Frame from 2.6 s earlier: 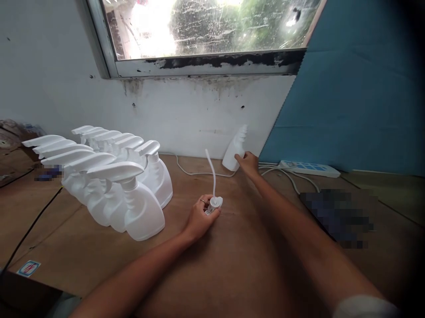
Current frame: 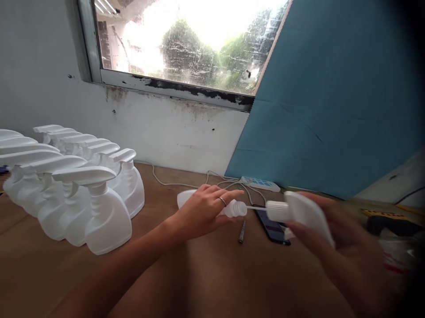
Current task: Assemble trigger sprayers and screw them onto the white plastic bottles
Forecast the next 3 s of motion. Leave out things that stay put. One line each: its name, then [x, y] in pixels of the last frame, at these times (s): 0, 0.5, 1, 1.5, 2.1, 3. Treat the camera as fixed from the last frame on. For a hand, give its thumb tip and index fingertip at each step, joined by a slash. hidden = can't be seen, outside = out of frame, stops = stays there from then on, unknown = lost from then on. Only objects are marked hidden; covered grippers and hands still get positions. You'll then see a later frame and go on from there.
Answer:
white plastic bottle: [206, 204] [200, 230] [194, 224] [193, 216] [191, 216] [191, 220]
white trigger sprayer head: [302, 216] [227, 183] [220, 186] [207, 177] [199, 175] [200, 180]
left hand: [236, 220]/[247, 194] [221, 210]/[220, 182] [210, 206]/[215, 189] [204, 201]/[204, 190] [206, 174]/[203, 171] [209, 179]/[205, 177]
right hand: [285, 217]/[288, 197] [233, 177]/[220, 163] [233, 171]/[206, 168] [208, 181]/[207, 174] [197, 188]/[196, 180] [198, 192]/[193, 191]

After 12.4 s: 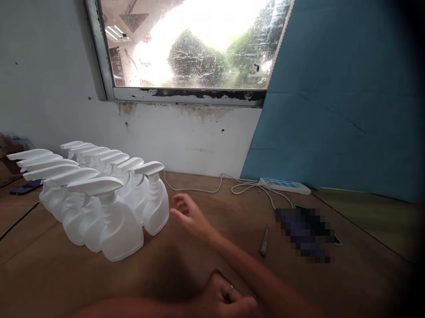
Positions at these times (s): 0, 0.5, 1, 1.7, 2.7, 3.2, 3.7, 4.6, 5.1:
white plastic bottle: [155, 208] [184, 210] [240, 237] [244, 257] [237, 252] [238, 252] [241, 253] [244, 255] [239, 259]
white trigger sprayer head: [151, 170] [190, 167] [259, 185] [268, 210] [274, 205] [274, 207] [279, 207] [288, 207] [296, 206]
left hand: [256, 299]/[225, 316] [232, 257]/[229, 283] [222, 238]/[214, 223] [229, 246]/[228, 230] [220, 232]/[227, 243] [220, 232]/[227, 244] [221, 234]/[229, 243] [221, 234]/[230, 246] [220, 236]/[228, 248]
right hand: [170, 210]/[172, 201] [183, 196]/[187, 187] [255, 202]/[246, 201] [261, 209]/[260, 214] [273, 212]/[266, 206] [271, 209]/[264, 209] [281, 217]/[272, 206] [292, 219]/[280, 210] unknown

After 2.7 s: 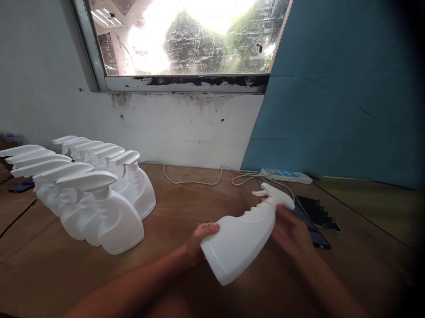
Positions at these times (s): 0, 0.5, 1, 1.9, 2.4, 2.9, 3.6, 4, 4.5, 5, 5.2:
white plastic bottle: [238, 245] [239, 245] [242, 246] [245, 247] [240, 252] [211, 184] [218, 156] [219, 157] [217, 161] stops
white trigger sprayer head: [276, 196] [276, 199] [281, 198] [291, 198] [299, 197] [306, 195] [237, 212] [237, 211] [232, 213] [216, 211] [211, 207]
thin white dip tube: hidden hidden hidden hidden hidden [302, 258] [278, 231] [273, 233] [271, 274] [279, 276] [290, 255]
left hand: [220, 225]/[227, 235] [220, 225]/[228, 237] [221, 227]/[229, 235] [221, 227]/[231, 238] [220, 229]/[229, 240] [205, 189]/[198, 182] [219, 166]/[213, 165] [223, 168]/[214, 164] [215, 186]/[218, 192] [218, 206]/[217, 209] [209, 199]/[209, 202]
right hand: [275, 203]/[268, 197] [273, 201]/[266, 200] [283, 208]/[274, 197] [295, 210]/[282, 201] unknown

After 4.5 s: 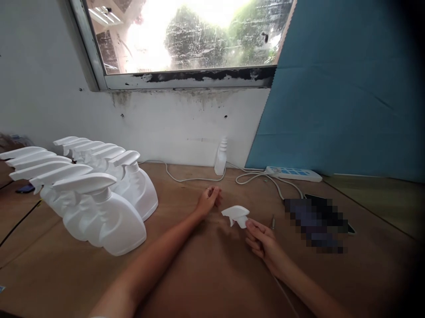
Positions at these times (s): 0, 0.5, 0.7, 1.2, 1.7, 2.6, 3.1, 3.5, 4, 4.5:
white trigger sprayer head: [236, 215] [220, 212] [214, 207] [204, 212] [205, 211] [207, 210] [205, 208] [206, 209] [206, 213] [202, 209]
thin white dip tube: [285, 294] [293, 292] [302, 263] [280, 243] stops
small screwdriver: [273, 223] [273, 223] [273, 223] [269, 240] [243, 232] [231, 212] [225, 222] [232, 212] [234, 209] [234, 220]
left hand: [219, 185]/[221, 191] [222, 206]/[221, 209] [212, 199]/[213, 203] [207, 192]/[206, 202] [207, 194]/[205, 201] [206, 192]/[204, 202] [204, 191]/[202, 201] [206, 192]/[203, 201] [211, 194]/[206, 204] [205, 192]/[203, 200]
right hand: [245, 221]/[247, 230] [252, 208]/[246, 212] [275, 205]/[276, 200] [270, 228]/[252, 227] [257, 227]/[250, 229] [216, 206]/[227, 214] [215, 213]/[220, 222] [216, 207]/[226, 217] [214, 204]/[223, 214] [214, 209]/[217, 220]

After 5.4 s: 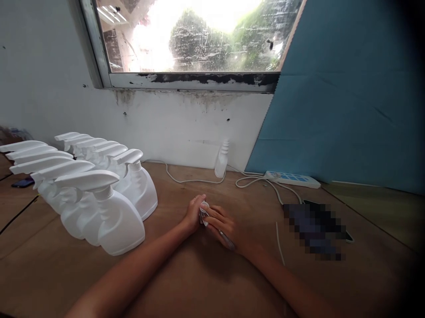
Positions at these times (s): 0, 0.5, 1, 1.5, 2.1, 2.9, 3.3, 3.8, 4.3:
white trigger sprayer head: [204, 211] [205, 211] [204, 211] [206, 207] [223, 212] [226, 213] [228, 215] [224, 212] [223, 212]
small screwdriver: [223, 236] [226, 237] [226, 237] [234, 231] [260, 230] [263, 227] [269, 229] [262, 228] hidden
white bottle with trigger sprayer: [118, 220] [118, 220] [118, 220] [118, 220] [118, 220] [118, 220] [118, 220] [118, 220] [193, 185]
left hand: [207, 195]/[202, 204] [207, 196]/[202, 204] [207, 196]/[202, 204] [202, 192]/[202, 199] [225, 215]/[220, 203] [226, 215]/[223, 206] [229, 220]/[228, 212] [224, 213]/[221, 208] [222, 209]/[218, 202]
right hand: [210, 224]/[202, 221] [211, 224]/[203, 222] [211, 224]/[204, 222] [219, 220]/[209, 218] [247, 223]/[241, 219] [258, 217]/[254, 216] [277, 222]/[261, 215] [137, 202]/[135, 189] [195, 183]/[204, 175]

